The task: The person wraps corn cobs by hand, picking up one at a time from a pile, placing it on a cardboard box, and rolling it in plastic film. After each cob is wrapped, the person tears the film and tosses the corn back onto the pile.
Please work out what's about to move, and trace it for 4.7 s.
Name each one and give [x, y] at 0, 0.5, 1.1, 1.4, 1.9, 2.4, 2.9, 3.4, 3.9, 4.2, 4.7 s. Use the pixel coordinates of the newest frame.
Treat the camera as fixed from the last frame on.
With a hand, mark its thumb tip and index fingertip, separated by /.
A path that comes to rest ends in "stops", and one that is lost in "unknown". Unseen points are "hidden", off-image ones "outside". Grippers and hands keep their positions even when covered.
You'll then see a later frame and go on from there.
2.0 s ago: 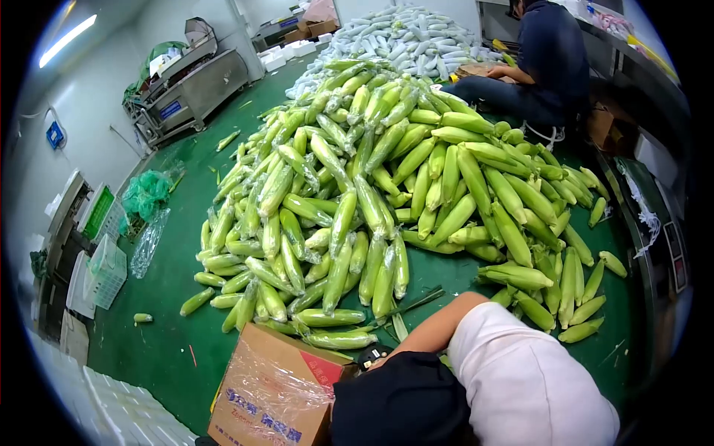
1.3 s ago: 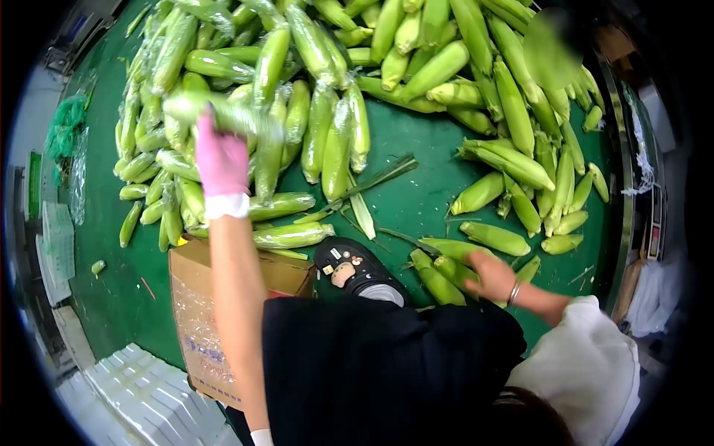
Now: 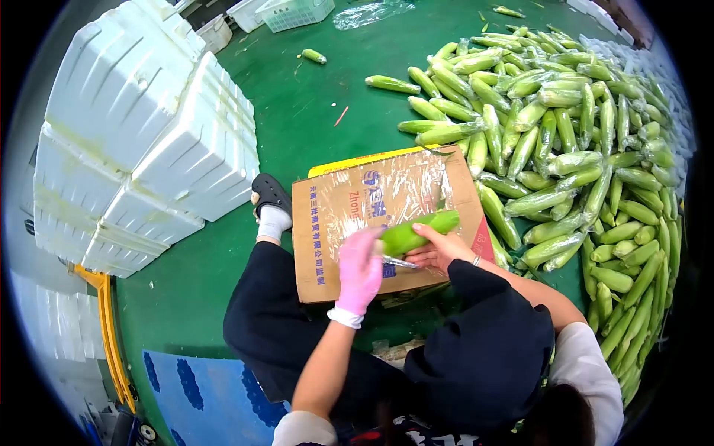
green corn cob: [417, 232] [424, 259] [409, 217] [442, 295] [458, 285] hidden hidden hidden hidden hidden hidden
green corn cob: hidden hidden hidden hidden hidden hidden [582, 270] [394, 182] [395, 207] [396, 216] [399, 253]
clear plastic film: [396, 212] [421, 207] [390, 184] [405, 217] [417, 207] [417, 207] [417, 207] [381, 199] [381, 189] [399, 188] [391, 199]
left hand: [373, 249]/[366, 234] [399, 293]/[386, 267] [399, 237]/[382, 208] [437, 322]/[430, 297] [445, 255]/[441, 256] [467, 210]/[464, 204] [359, 253]/[343, 242] [349, 230]/[328, 231] [370, 221]/[358, 207] [375, 242]/[363, 210] [387, 267]/[366, 234]
right hand: [417, 229]/[413, 235] [487, 208]/[484, 206] [372, 203]/[379, 209] [398, 251]/[384, 226] [481, 291]/[482, 269] [582, 232]/[587, 221] [563, 288]/[581, 265] [411, 175]/[409, 170] [406, 193]/[403, 212] [448, 236]/[448, 216] [421, 236]/[426, 215]

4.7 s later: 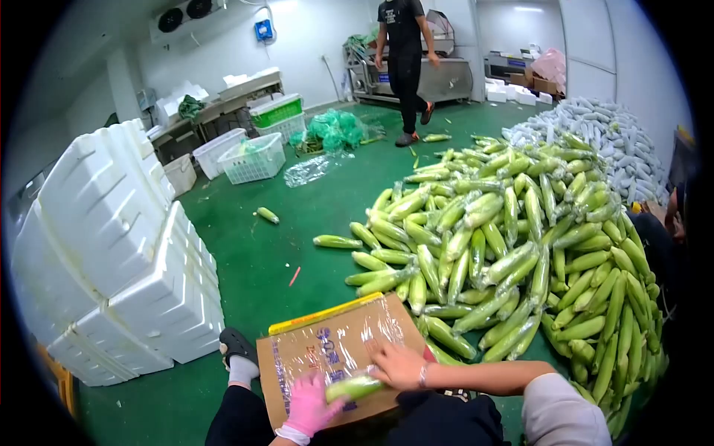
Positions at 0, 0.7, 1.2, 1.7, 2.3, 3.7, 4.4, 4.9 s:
green corn cob: [355, 388] [380, 402] [395, 417] [522, 222] hidden hidden hidden hidden
green corn cob: hidden hidden hidden hidden [546, 347] [363, 396] [364, 362] outside
clear plastic film: [340, 348] [332, 359] [370, 350] [370, 350] [370, 350] [348, 355] [344, 337] [366, 361]
left hand: [346, 400]/[324, 377] [371, 407]/[367, 408] [373, 422]/[370, 422] [445, 311]/[440, 302] [299, 391]/[289, 385] [353, 417]/[343, 392] [359, 382]/[343, 359] outside
right hand: [372, 372]/[373, 355] [342, 381]/[332, 362] [434, 405]/[429, 403] [519, 260]/[526, 238] [541, 366]/[551, 339] [394, 372]/[387, 361] [331, 347]/[339, 357] [379, 401]/[371, 396]

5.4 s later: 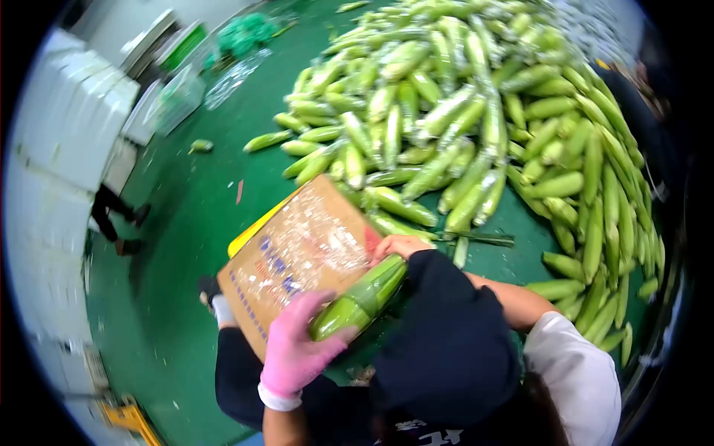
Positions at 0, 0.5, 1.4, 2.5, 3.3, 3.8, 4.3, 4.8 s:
green corn cob: [358, 300] [421, 114] [461, 78] stops
green corn cob: hidden hidden [381, 204] [298, 292] [303, 302] [291, 254] [357, 398] [350, 242]
clear plastic film: [312, 245] [312, 245] [312, 245] [292, 247] [295, 255] [278, 235] [279, 240] [293, 250]
left hand: [344, 324]/[325, 298] [438, 172]/[436, 164] [274, 312]/[262, 318] [287, 320]/[267, 296] [305, 320]/[279, 298] [288, 277]/[268, 260] [354, 378]/[370, 388] [315, 189]/[298, 183]
right hand: [387, 243]/[379, 257] [450, 130]/[446, 147] [418, 232]/[405, 197] [373, 184]/[371, 182] [314, 274]/[313, 259] [247, 255]/[267, 259] [296, 288]/[287, 280] [380, 265]/[370, 262]

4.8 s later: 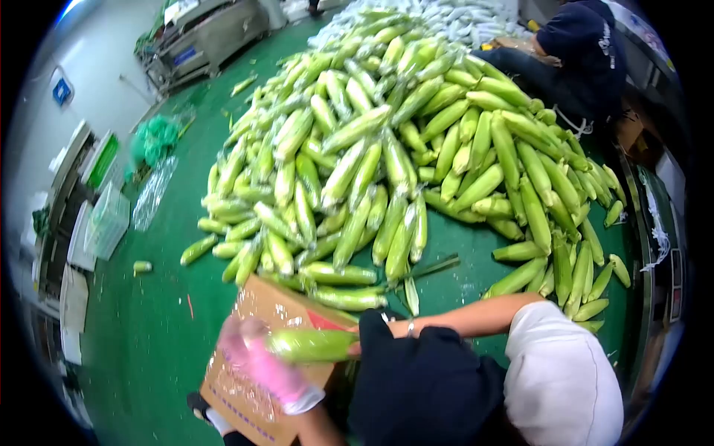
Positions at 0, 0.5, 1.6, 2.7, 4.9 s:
green corn cob: [312, 345] [320, 88] hidden hidden hidden
green corn cob: hidden hidden [263, 397] [262, 384] [357, 201]
clear plastic film: [262, 357] [262, 357] [261, 361] [245, 352] [269, 351]
left hand: [263, 322]/[246, 318] [258, 373]/[255, 368] [247, 442]/outside [274, 396]/[236, 391] [381, 255]/[360, 236]
right hand: [346, 348]/[337, 345] [472, 143]/[482, 127] [289, 386]/[257, 380] [258, 349]/[251, 337] [369, 212]/[352, 231]

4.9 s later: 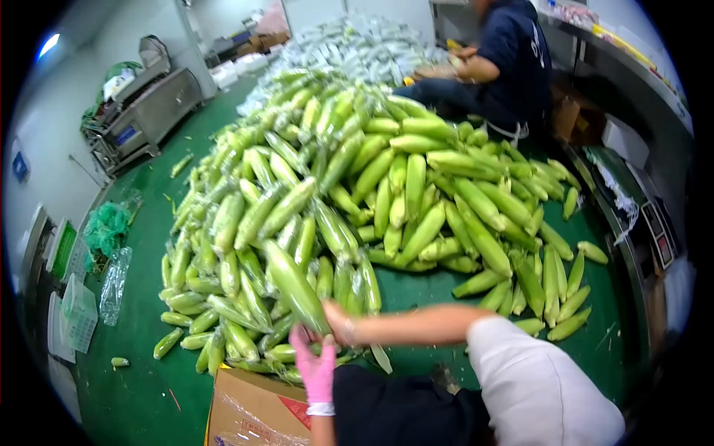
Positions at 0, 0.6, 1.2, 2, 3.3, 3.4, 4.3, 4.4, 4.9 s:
green corn cob: hidden [454, 161] [227, 445] outside outside outside outside outside outside
clear plastic film: [254, 426] [254, 426] [254, 426] [237, 439] outside outside outside outside [244, 443]
left hand: [329, 339]/[305, 323] outside outside outside outside outside outside outside outside
right hand: [311, 294]/[301, 315] [472, 181]/[474, 160] outside/[234, 428] outside outside outside outside outside/[249, 442] [253, 414]/[254, 411]

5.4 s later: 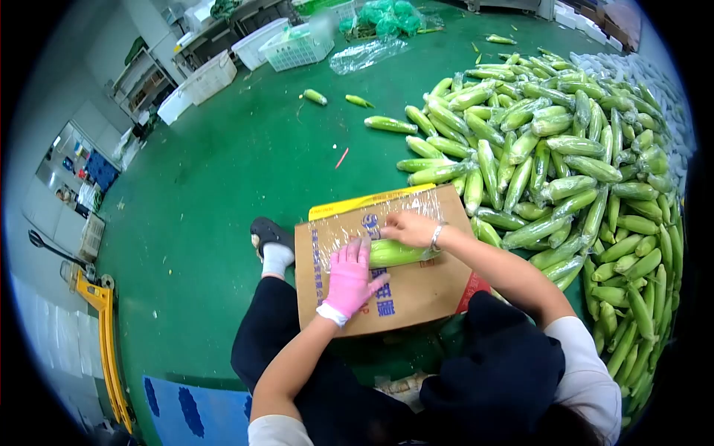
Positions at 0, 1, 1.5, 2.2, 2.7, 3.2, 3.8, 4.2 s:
green corn cob: [394, 253] [415, 377] [536, 208] hidden hidden hidden hidden hidden
green corn cob: hidden hidden hidden [627, 267] [393, 262] [406, 261] [384, 266] [407, 281]
clear plastic film: [377, 225] [393, 253] [393, 253] [393, 253] [371, 253] [380, 241] [375, 243] [392, 250]
left hand: [384, 272]/[366, 241] [395, 374]/[406, 382] [549, 232]/[534, 209] [358, 305]/[338, 304] [319, 309]/[322, 315] [383, 286]/[372, 253] [360, 295]/[351, 266] [380, 307]/[369, 280]
right hand: [379, 235]/[386, 230] [438, 330]/[428, 328] [519, 258]/[515, 265] [627, 282]/[637, 258] [415, 255]/[413, 245] [420, 285]/[420, 269] [431, 296]/[429, 283] [498, 242]/[492, 243]

